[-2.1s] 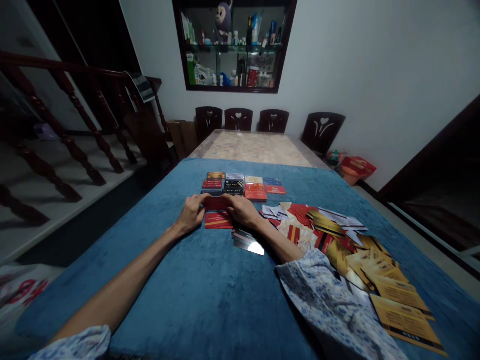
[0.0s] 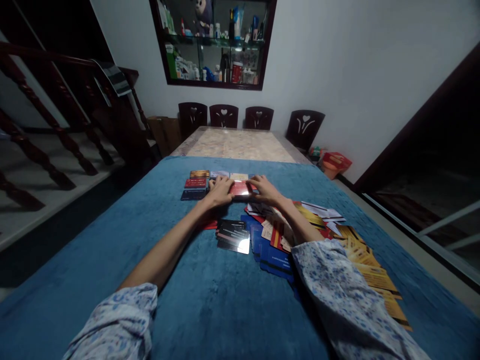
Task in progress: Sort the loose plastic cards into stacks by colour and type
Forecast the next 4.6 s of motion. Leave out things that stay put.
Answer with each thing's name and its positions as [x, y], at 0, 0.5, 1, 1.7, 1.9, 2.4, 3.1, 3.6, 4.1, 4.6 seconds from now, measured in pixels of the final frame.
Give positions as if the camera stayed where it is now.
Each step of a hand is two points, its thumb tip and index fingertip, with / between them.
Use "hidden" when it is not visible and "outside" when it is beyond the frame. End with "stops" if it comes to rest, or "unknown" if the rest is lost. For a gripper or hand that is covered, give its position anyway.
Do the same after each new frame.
left hand: [232, 195]/[235, 187] [232, 197]/[235, 191] [233, 197]/[235, 193] [231, 197]/[235, 193] [231, 196]/[236, 193] [231, 197]/[235, 194] [233, 196]/[235, 193] [233, 194]/[237, 190] [237, 193]/[242, 190] [253, 200]/[259, 195]
right hand: [249, 194]/[244, 184] [248, 197]/[244, 190] [248, 197]/[244, 191] [247, 197]/[243, 191] [247, 197]/[243, 190] [247, 197]/[242, 190] [246, 195]/[243, 189] [251, 187]/[245, 182] [268, 192]/[263, 187] [295, 205]/[288, 200]

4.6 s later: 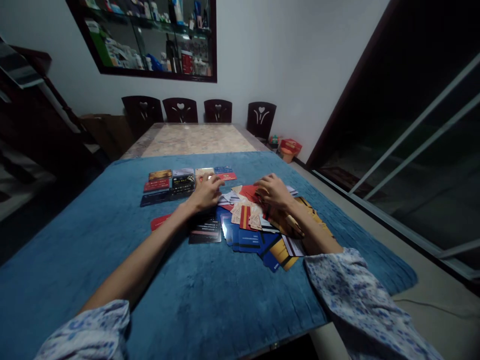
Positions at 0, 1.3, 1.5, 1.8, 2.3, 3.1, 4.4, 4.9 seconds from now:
left hand: [220, 193]/[225, 187] [255, 201]/[255, 202] [253, 200]/[251, 203] [251, 201]/[250, 203] [249, 193]/[251, 198] [246, 194]/[256, 186] [247, 194]/[256, 186] [249, 199]/[255, 188]
right hand: [258, 190]/[252, 187] [267, 200]/[264, 199] [263, 201]/[261, 199] [263, 201]/[261, 201] [265, 191]/[264, 196] [271, 193]/[262, 186] [268, 198]/[259, 184] [266, 197]/[262, 185]

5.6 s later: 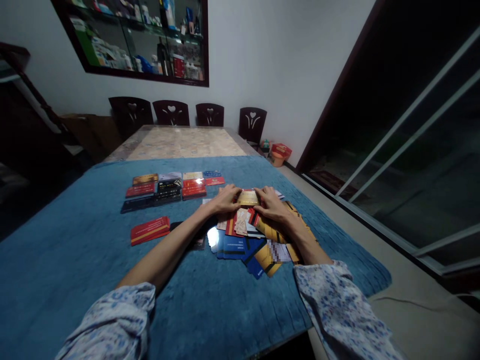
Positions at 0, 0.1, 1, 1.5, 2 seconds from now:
stack of shiny gold cards: [248, 197] [248, 197] [244, 197] [236, 201] [222, 203]
left hand: [238, 205]/[242, 194] [238, 205]/[242, 193] [234, 205]/[235, 197] [225, 209]/[228, 199] [212, 212]/[215, 202]
right hand: [254, 206]/[250, 191] [254, 207]/[249, 191] [253, 206]/[248, 194] [244, 210]/[240, 198] [231, 213]/[229, 202]

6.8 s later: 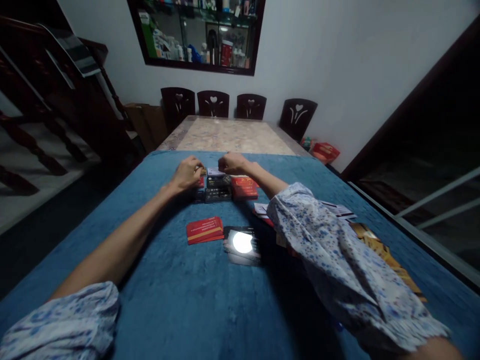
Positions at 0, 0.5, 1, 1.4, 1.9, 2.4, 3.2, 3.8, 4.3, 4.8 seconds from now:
stack of orange-gold cards: hidden hidden [439, 296] [439, 296] [473, 315] outside [418, 270] [386, 246] [388, 250] [399, 256]
left hand: [200, 169]/[203, 171] [239, 184]/[244, 186] [279, 204]/[283, 207] [307, 223]/[311, 224] [341, 247]/[345, 247] [347, 252]/[346, 250] [326, 227]/[328, 231] [310, 227]/[309, 229] [306, 227]/[303, 228] [306, 226]/[304, 227]
right hand: [223, 170]/[220, 171] [258, 178]/[253, 179] [304, 193]/[296, 194] [335, 211]/[328, 211] [373, 247]/[363, 234] [396, 302]/[370, 251] [339, 241]/[333, 218] [326, 219]/[323, 209] [319, 232]/[314, 219] [324, 230]/[317, 224]

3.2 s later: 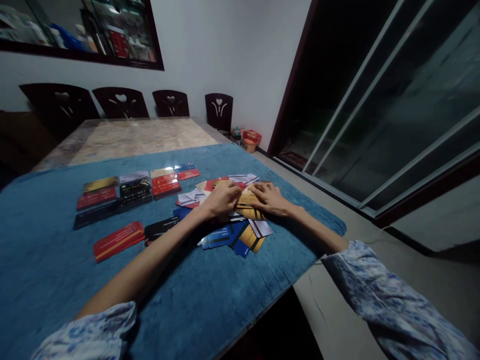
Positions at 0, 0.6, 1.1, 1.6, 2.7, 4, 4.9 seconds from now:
stack of orange-gold cards: [250, 199] [237, 192] [235, 194] [233, 195] [229, 186] [222, 184] [197, 174]
left hand: [237, 197]/[240, 199] [228, 201]/[228, 203] [224, 202]/[224, 204] [222, 201]/[223, 203] [216, 193]/[227, 185] [216, 196]/[218, 190] [191, 185]/[192, 181]
right hand: [250, 204]/[246, 188] [237, 191]/[237, 184] [233, 203]/[231, 194] [234, 199]/[232, 197] [239, 191]/[229, 182] [231, 194]/[227, 180] [209, 182]/[199, 173]

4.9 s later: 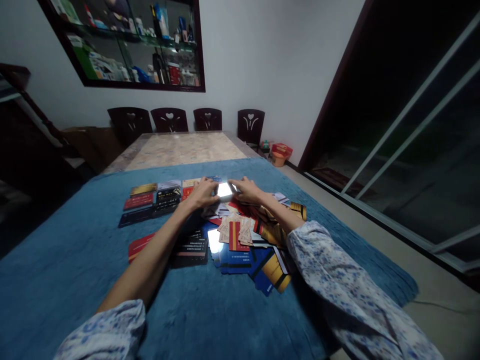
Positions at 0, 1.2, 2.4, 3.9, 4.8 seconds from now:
left hand: [217, 197]/[218, 193] [213, 201]/[213, 201] [210, 203]/[211, 202] [245, 205]/[245, 203] [244, 217]/[243, 216]
right hand: [235, 196]/[226, 185] [227, 199]/[226, 193] [226, 198]/[224, 194] [251, 200]/[246, 197] [251, 208]/[248, 208]

